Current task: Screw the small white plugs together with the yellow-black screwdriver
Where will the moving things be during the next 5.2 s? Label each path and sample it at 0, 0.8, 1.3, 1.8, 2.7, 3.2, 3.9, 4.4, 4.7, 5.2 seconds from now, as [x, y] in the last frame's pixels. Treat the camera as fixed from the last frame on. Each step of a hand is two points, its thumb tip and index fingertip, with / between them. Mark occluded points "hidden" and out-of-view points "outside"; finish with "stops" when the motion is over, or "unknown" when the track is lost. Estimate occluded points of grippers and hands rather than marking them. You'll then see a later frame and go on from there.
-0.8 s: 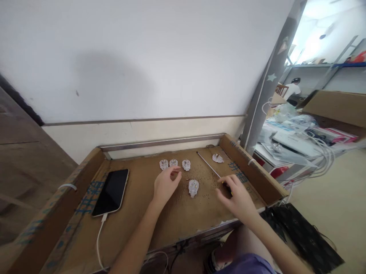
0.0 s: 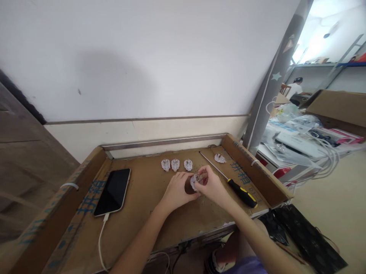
yellow-black screwdriver: [229, 181] [229, 181] [229, 181] [229, 181] [228, 181] [255, 175] [253, 186] [248, 183] [243, 167] [239, 173]
small white plug body: [194, 183] [184, 178] [181, 176] [179, 174] [178, 178] stops
clear plastic plug cover: [200, 178] [199, 176] [197, 177] [199, 172] [201, 186] [202, 194] stops
left hand: [198, 194]/[195, 177] [181, 185]/[188, 170] [178, 184]/[189, 169] [182, 182]/[178, 169] [200, 190]/[202, 191] [203, 197]/[203, 194] stops
right hand: [194, 177]/[196, 173] [197, 176]/[197, 172] [196, 178]/[195, 174] [200, 172]/[198, 168] [217, 188]/[217, 179] [263, 173]/[265, 165] [281, 162]/[277, 180] [273, 153]/[277, 172] [255, 134]/[261, 141] [255, 147]/[255, 149]

